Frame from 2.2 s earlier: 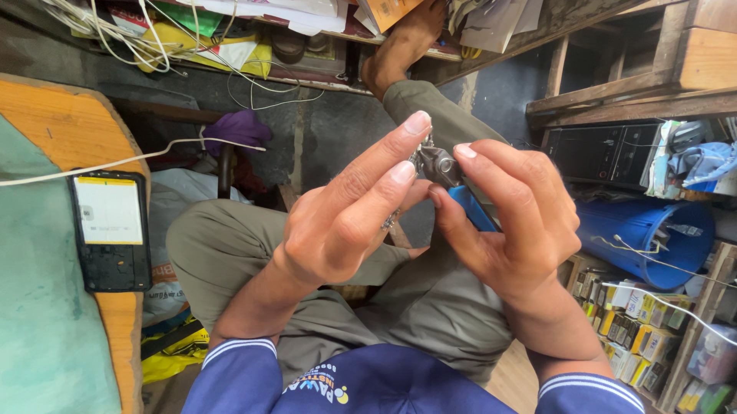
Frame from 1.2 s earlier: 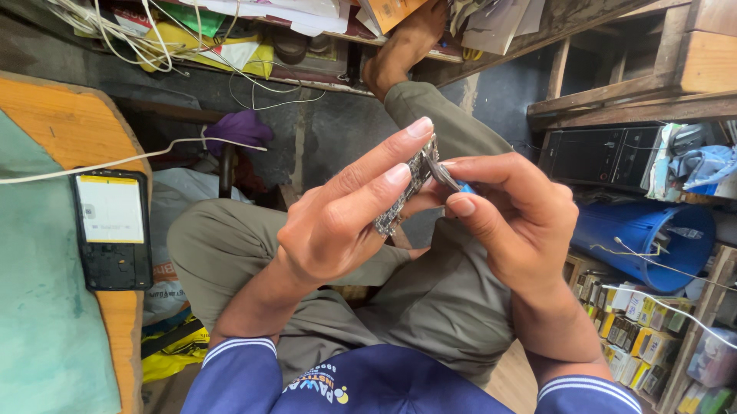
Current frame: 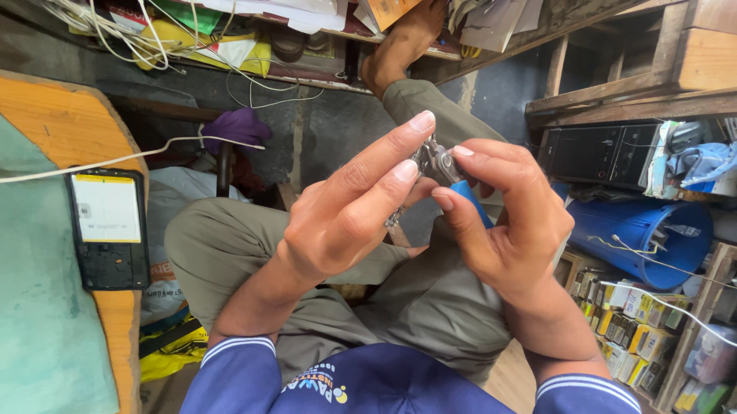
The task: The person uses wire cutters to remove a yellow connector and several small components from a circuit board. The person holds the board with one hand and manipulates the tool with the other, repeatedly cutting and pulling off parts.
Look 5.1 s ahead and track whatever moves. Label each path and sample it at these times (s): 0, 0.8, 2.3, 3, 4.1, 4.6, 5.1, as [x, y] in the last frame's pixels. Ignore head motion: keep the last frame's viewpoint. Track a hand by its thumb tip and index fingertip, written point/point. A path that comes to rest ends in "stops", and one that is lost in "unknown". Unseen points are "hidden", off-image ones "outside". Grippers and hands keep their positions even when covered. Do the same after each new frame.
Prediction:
phone circuit board: [412, 175] [407, 178] [397, 161] [386, 125] [378, 133] [375, 142] [358, 131]
blue-handled wire cutters: [451, 175] [446, 170] [431, 162] [413, 139] [451, 129] [466, 119] [502, 116]
left hand: [435, 183]/[409, 163] [432, 184]/[390, 168] [384, 167]/[404, 111] [379, 137]/[379, 83] [357, 148]/[360, 85] [352, 161]/[361, 96] [337, 149]/[343, 76]
right hand: [435, 186]/[466, 152] [438, 186]/[459, 159] [414, 174]/[442, 142] [400, 151]/[424, 121] [446, 145]/[456, 126] [458, 139]/[476, 93] unknown

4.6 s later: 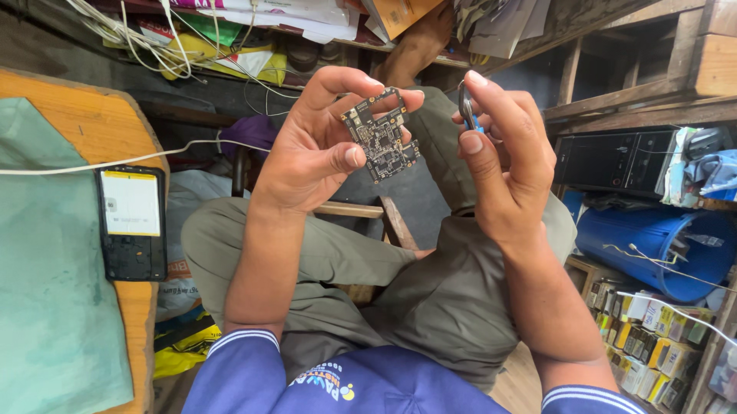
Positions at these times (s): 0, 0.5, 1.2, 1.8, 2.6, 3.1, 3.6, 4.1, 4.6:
phone circuit board: [381, 136] [365, 125] [399, 147] [410, 139] [416, 122] [413, 123] [415, 121] [412, 121] [407, 120]
blue-handled wire cutters: [469, 115] [503, 110] [559, 103] [500, 101] [521, 114] [515, 116] [518, 113] [515, 113] [505, 115]
left hand: [358, 152]/[368, 92] [345, 141]/[351, 74] [397, 178]/[376, 112] [411, 170]/[381, 114] [387, 154]/[377, 81] [388, 155]/[375, 88] [394, 153]/[377, 95] [390, 151]/[375, 96] [389, 149]/[373, 94]

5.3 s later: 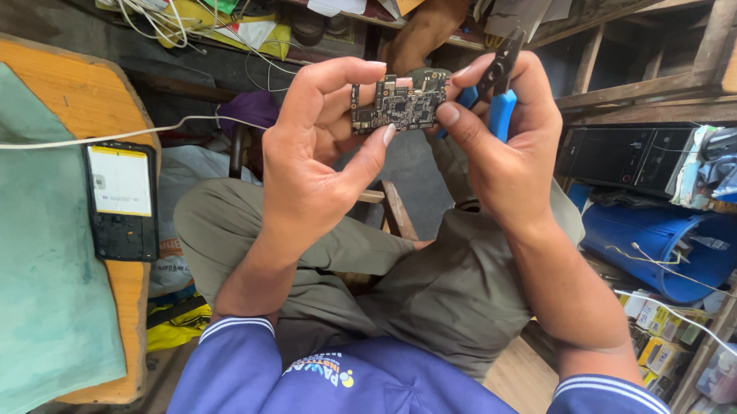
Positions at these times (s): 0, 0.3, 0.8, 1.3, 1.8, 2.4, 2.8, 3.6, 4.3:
left hand: [390, 134]/[368, 80] [389, 138]/[369, 73] [403, 147]/[376, 74] [406, 151]/[380, 77] [408, 153]/[382, 77] [408, 150]/[382, 77] stops

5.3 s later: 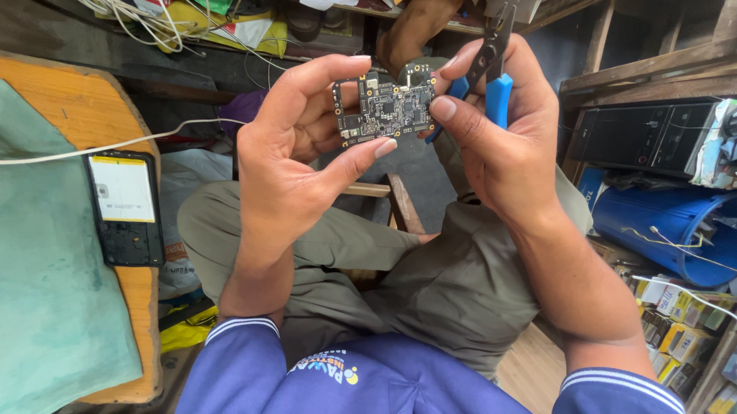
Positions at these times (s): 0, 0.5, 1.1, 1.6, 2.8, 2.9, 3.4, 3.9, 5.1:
phone circuit board: [385, 106] [385, 106] [386, 108] [382, 109] [305, 124] [299, 125] [295, 131] [291, 137] [301, 135]
blue-handled wire cutters: [487, 64] [488, 65] [488, 66] [476, 77] [427, 104] [411, 108] [366, 144] stops
left hand: [387, 146]/[354, 70] [388, 146]/[354, 71] [384, 143]/[354, 73] [380, 144]/[356, 64] [204, 61]/[292, 104] [195, 61]/[287, 105] [201, 71]/[285, 109] [210, 99]/[294, 113] [211, 108]/[298, 122]
right hand: [437, 107]/[458, 78] [438, 107]/[459, 77] [438, 106]/[459, 77] [433, 112]/[450, 79] [401, 126]/[416, 87] [387, 135]/[410, 87] [351, 162]/[369, 110] [355, 162]/[368, 117] [353, 153]/[358, 117]

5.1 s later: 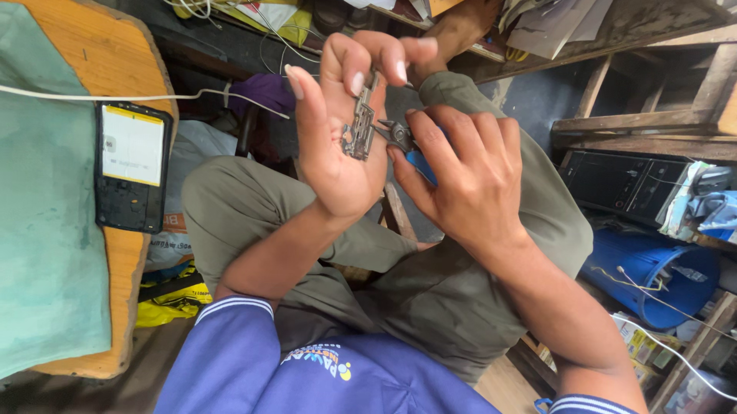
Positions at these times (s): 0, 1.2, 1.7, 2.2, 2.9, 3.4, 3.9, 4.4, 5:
phone circuit board: [362, 122] [331, 113] [325, 127] [322, 152] [331, 166] [330, 162] [328, 152] [325, 155] [330, 158]
blue-handled wire cutters: [408, 143] [452, 121] [414, 142] [384, 163] [382, 165] [382, 165] [383, 168] [386, 163] [382, 161]
left hand: [284, 77]/[358, 109] [230, 9]/[331, 87] [240, 23]/[319, 104] [274, 32]/[312, 125] [254, 61]/[318, 143] [266, 61]/[322, 135] [309, 36]/[326, 129] [286, 37]/[318, 131] [285, 54]/[325, 131]
right hand: [394, 150]/[411, 116] [477, 114]/[426, 109] [419, 161]/[401, 141] [374, 181]/[396, 134] [373, 183]/[394, 138] [370, 178]/[393, 137] [375, 185]/[388, 159] [372, 182]/[395, 141] [370, 177]/[393, 136]

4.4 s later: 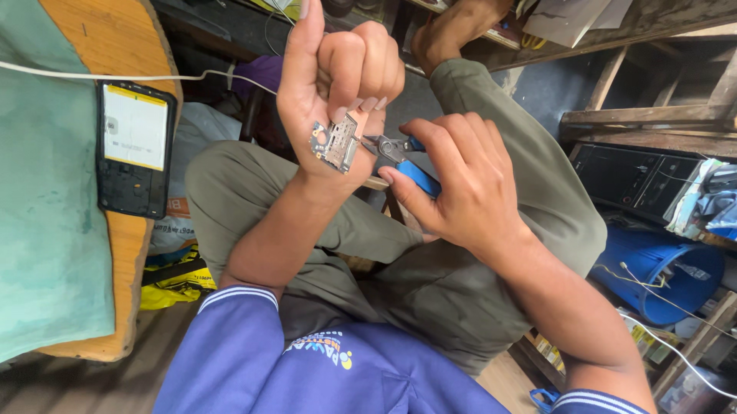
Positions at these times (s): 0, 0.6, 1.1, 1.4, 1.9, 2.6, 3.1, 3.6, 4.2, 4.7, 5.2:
phone circuit board: [337, 141] [343, 145] [336, 134] [337, 138] [341, 140] [336, 127] [344, 136] [348, 134] [338, 126] [336, 114] [338, 113]
blue-handled wire cutters: [400, 153] [395, 151] [390, 153] [394, 153] [393, 151] [388, 147] [396, 146] [395, 146] [394, 145] [386, 140] [385, 137]
left hand: [301, 12]/[330, 116] [299, 31]/[337, 116] [328, 12]/[336, 108] [313, 13]/[334, 110] [309, 18]/[336, 110] [323, 7]/[330, 102] [299, 16]/[336, 107] [318, 21]/[344, 101] [327, 5]/[334, 99] [331, 6]/[339, 95] [335, 12]/[340, 90]
right hand: [384, 172]/[410, 130] [382, 167]/[408, 125] [387, 167]/[395, 153] [379, 169]/[404, 135] [378, 167]/[404, 128] [379, 159]/[391, 142] [378, 162]/[402, 125] [383, 157]/[407, 136] [377, 162]/[404, 120] [373, 152]/[397, 107] [375, 147]/[396, 108]

